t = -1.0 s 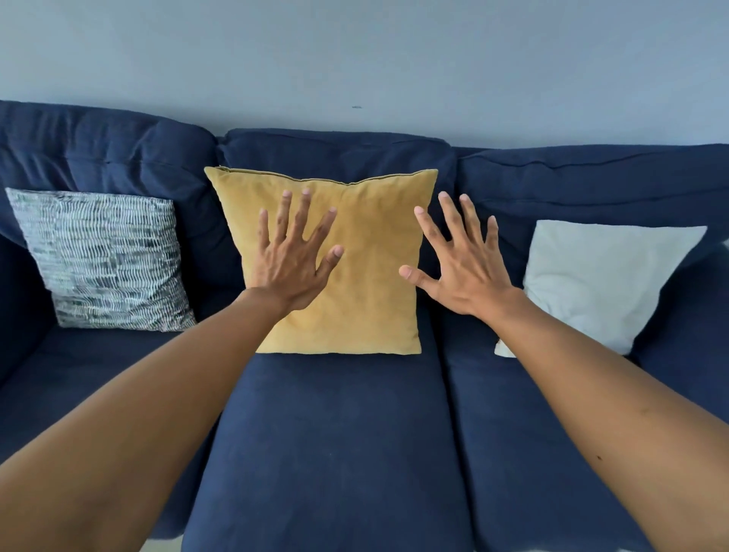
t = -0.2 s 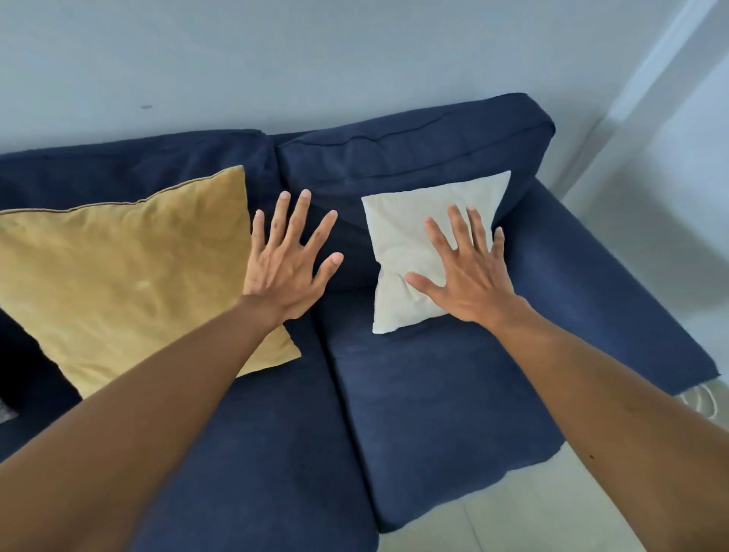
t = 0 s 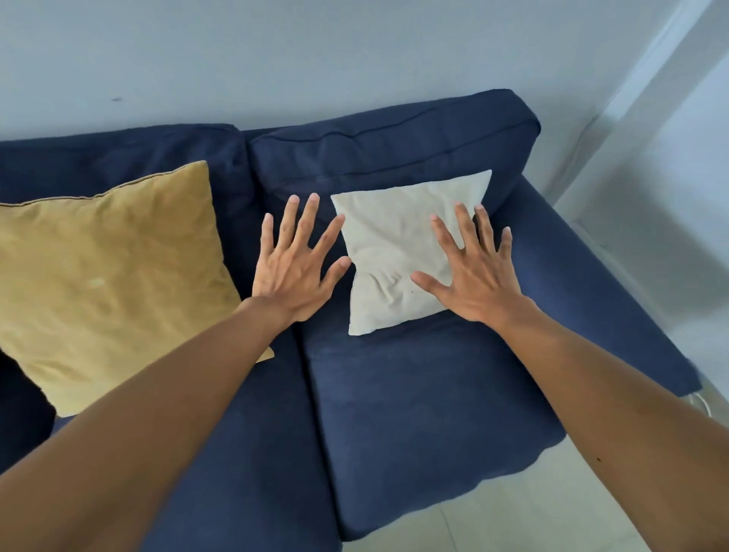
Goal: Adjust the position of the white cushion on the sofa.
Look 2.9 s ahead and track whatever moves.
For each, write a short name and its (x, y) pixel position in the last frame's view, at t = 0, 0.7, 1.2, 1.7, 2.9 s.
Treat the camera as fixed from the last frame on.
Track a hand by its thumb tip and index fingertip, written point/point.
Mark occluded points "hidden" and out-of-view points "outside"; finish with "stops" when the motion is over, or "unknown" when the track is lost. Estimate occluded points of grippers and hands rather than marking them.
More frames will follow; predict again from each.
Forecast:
left hand: (344, 256)/(335, 215) (413, 254)/(398, 224) (412, 244)/(401, 216) (382, 206)/(363, 185) (396, 228)/(381, 203)
right hand: (416, 271)/(439, 214) (453, 259)/(463, 211) (425, 256)/(430, 214) (445, 211)/(451, 176) (449, 231)/(456, 188)

